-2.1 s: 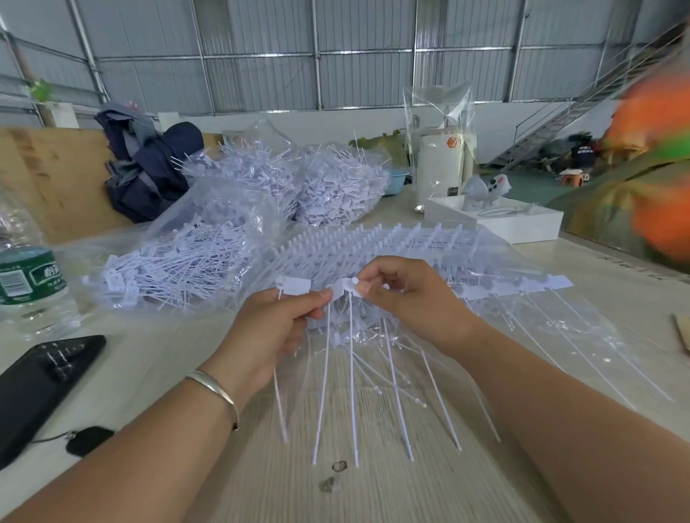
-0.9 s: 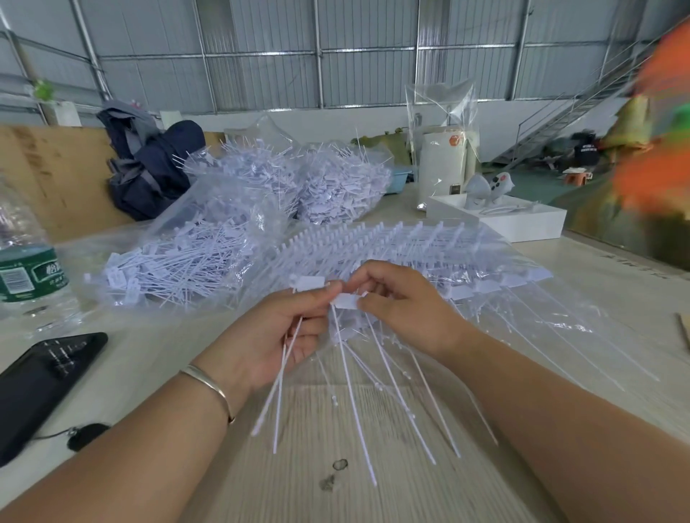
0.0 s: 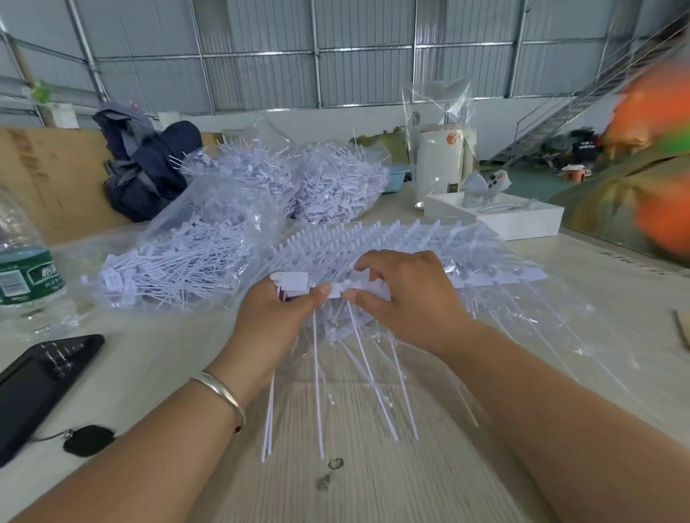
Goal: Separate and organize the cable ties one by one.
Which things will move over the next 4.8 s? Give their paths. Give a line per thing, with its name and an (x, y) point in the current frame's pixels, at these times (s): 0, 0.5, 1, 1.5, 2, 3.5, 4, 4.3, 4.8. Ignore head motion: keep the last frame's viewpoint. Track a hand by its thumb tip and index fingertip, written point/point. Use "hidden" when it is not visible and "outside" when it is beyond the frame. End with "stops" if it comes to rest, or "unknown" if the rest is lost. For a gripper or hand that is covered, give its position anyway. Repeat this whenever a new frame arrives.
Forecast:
row of white cable ties: (372, 291) (367, 301) (363, 321) (370, 324) (374, 324) (362, 298) (375, 306) (368, 324) (378, 313)
bunch of white cable ties: (277, 345) (276, 351) (288, 355) (283, 347) (286, 338) (278, 332) (283, 321) (292, 337) (287, 332)
left hand: (325, 280)/(312, 292) (313, 283)/(321, 306) (331, 301)/(339, 308) (313, 271)/(331, 295) (313, 286)/(292, 277) (327, 287)/(316, 310) (318, 289)/(315, 306) (329, 288)/(343, 299) (299, 272)/(323, 289)
right hand: (342, 287)/(353, 265) (357, 279)/(374, 288) (337, 291)/(350, 301) (341, 293)/(360, 287) (346, 289)/(366, 282) (363, 281)/(353, 272) (357, 276)/(391, 290) (341, 288)/(371, 304) (350, 280)/(375, 285)

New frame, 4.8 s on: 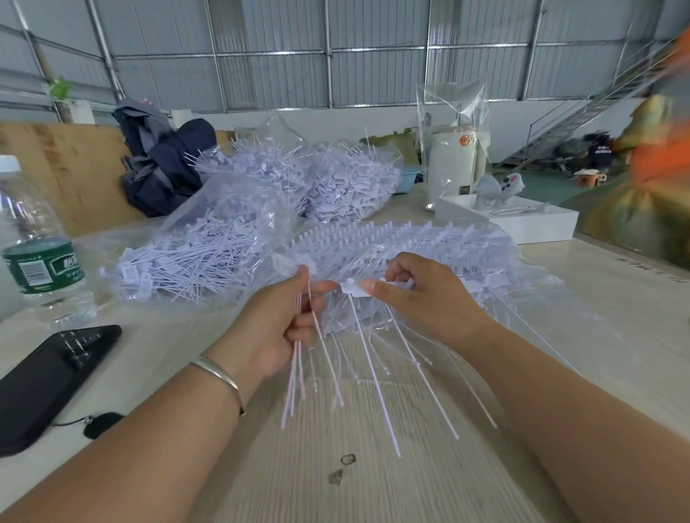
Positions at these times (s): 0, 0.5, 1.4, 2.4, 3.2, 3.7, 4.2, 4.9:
row of white cable ties: (390, 313) (395, 290) (386, 303) (398, 279) (396, 285) (397, 283) (397, 273) (380, 311)
bunch of white cable ties: (300, 329) (297, 325) (290, 308) (304, 320) (298, 321) (296, 319) (299, 314) (311, 317)
left hand: (313, 269)/(336, 287) (316, 261)/(333, 276) (332, 279)/(330, 296) (339, 300)/(344, 296) (349, 284)/(337, 299) (343, 292)/(335, 306) (334, 282)/(331, 295) (343, 293)/(340, 291)
right hand: (364, 279)/(388, 285) (361, 282)/(390, 284) (366, 273)/(407, 288) (368, 273)/(393, 280) (381, 276)/(381, 271) (377, 268)/(382, 263) (367, 264)/(404, 277) (355, 283)/(386, 295)

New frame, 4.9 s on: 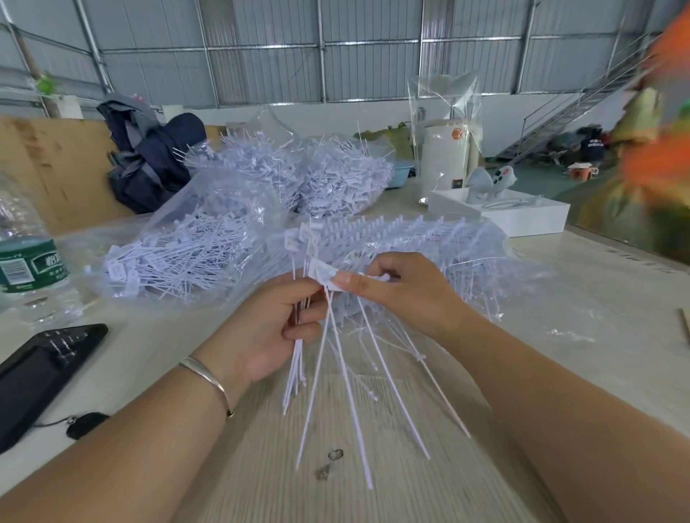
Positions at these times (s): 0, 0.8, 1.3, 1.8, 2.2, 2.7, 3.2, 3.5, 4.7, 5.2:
row of white cable ties: (369, 305) (379, 267) (378, 271) (363, 302) (367, 270) (363, 280) (357, 275) (351, 275) (372, 268) (366, 274)
bunch of white cable ties: (299, 313) (271, 330) (270, 319) (290, 319) (282, 323) (281, 321) (278, 311) (275, 306) (286, 316) (299, 313)
left hand: (331, 288)/(328, 286) (315, 273)/(304, 286) (329, 279)/(318, 291) (331, 293)/(335, 298) (302, 267)/(313, 279) (303, 269)/(322, 273) (323, 274)/(317, 289) (320, 266)/(308, 287) (327, 264)/(323, 285) (319, 256)/(314, 300)
right hand: (342, 277)/(375, 289) (356, 267)/(405, 273) (362, 263)/(404, 276) (341, 271)/(384, 291) (352, 268)/(376, 274) (368, 273)/(371, 272) (373, 271)/(364, 266) (366, 274)/(358, 270) (366, 266)/(367, 262) (356, 269)/(367, 270)

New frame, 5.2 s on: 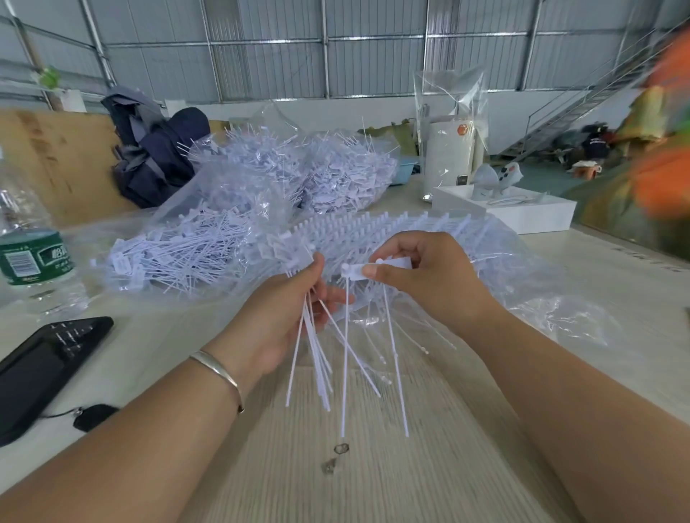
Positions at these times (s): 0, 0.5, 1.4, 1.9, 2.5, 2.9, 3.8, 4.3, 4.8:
row of white cable ties: (372, 270) (368, 281) (351, 276) (350, 277) (356, 270) (363, 285) (354, 262) hidden hidden
bunch of white cable ties: (305, 307) (307, 306) (294, 300) (308, 302) (296, 304) (293, 300) (310, 299) (299, 283) (267, 263)
left hand: (325, 251)/(320, 294) (346, 270)/(335, 298) (326, 270)/(328, 278) (348, 288)/(360, 299) (333, 263)/(339, 281) (341, 281)/(320, 292) (346, 264)/(362, 284) (299, 229)/(328, 261) (294, 229)/(318, 257)
right hand: (362, 264)/(373, 265) (361, 272)/(365, 273) (368, 273)/(363, 268) (357, 284)/(359, 280) (369, 268)/(373, 263) (378, 278)/(369, 279) (368, 261)/(368, 256) (329, 282)/(299, 290) (321, 285)/(312, 309)

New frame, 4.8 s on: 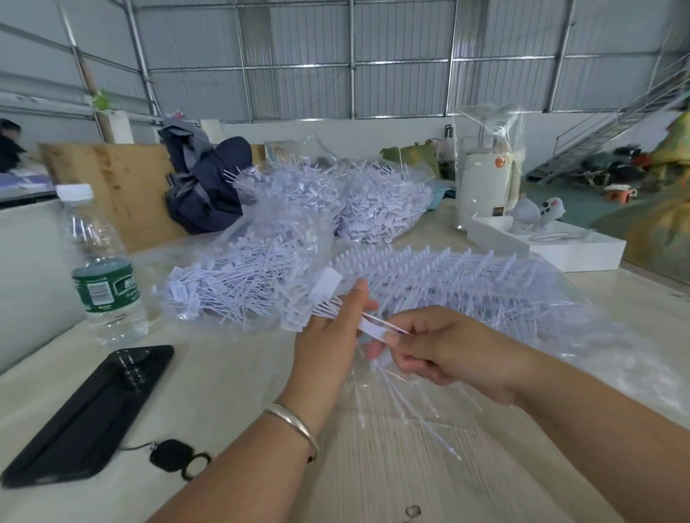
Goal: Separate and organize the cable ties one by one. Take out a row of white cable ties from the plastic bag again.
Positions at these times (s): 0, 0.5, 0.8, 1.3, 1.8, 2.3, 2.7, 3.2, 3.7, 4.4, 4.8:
bunch of white cable ties: (332, 308) (270, 262) (263, 254) (256, 243) hidden hidden hidden hidden hidden hidden hidden
row of white cable ties: hidden hidden hidden hidden hidden hidden hidden hidden (439, 370) (448, 363) (528, 344)
left hand: (360, 277)/(379, 303) (271, 295)/(287, 291) (267, 303)/(280, 299) (270, 298)/(284, 297) (336, 313)/(343, 286) (371, 338)/(385, 319) (358, 315)/(372, 316) (364, 305)/(379, 307) (392, 341)/(401, 324) (411, 367)/(402, 325) (424, 354)/(402, 319)
right hand: (384, 334)/(375, 358) (292, 264)/(288, 283) unknown

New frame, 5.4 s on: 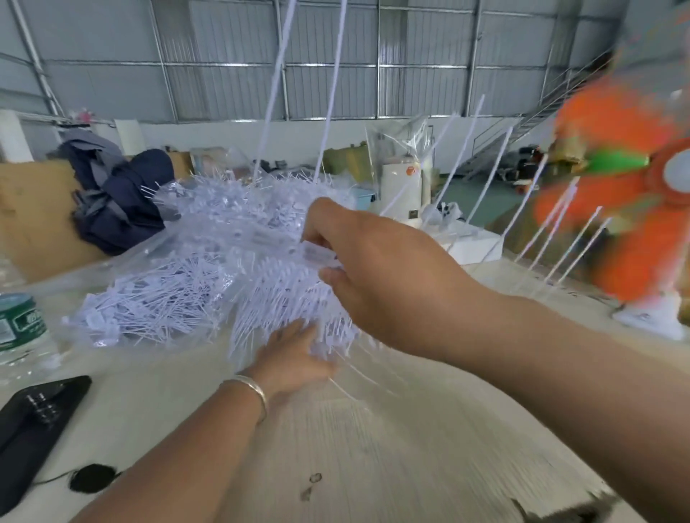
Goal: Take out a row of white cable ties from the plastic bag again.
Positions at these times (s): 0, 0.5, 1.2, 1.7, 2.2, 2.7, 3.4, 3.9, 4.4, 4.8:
row of white cable ties: (388, 239) (340, 267) (337, 340) (300, 234) (347, 303) (331, 297) (348, 330) (348, 318) (348, 321) (341, 320)
single white cable tie: hidden hidden hidden hidden hidden hidden (293, 363) (257, 381) stops
left hand: (336, 363)/(321, 333) (292, 260)/(291, 276) (271, 348)/(281, 338) (244, 315)/(265, 310) (264, 325)/(264, 330) (271, 309)/(275, 313) (303, 314)/(311, 319) (279, 305)/(275, 328) (304, 322)/(304, 328) (302, 324)/(298, 325)
right hand: (332, 269)/(316, 250) (318, 265)/(302, 260) (396, 336)/(372, 294) (378, 186)/(359, 189) (410, 345)/(382, 311) (332, 288)/(322, 268) (314, 314)/(320, 319) (327, 309)/(336, 302) (333, 304)/(342, 307) (328, 309)/(331, 310)

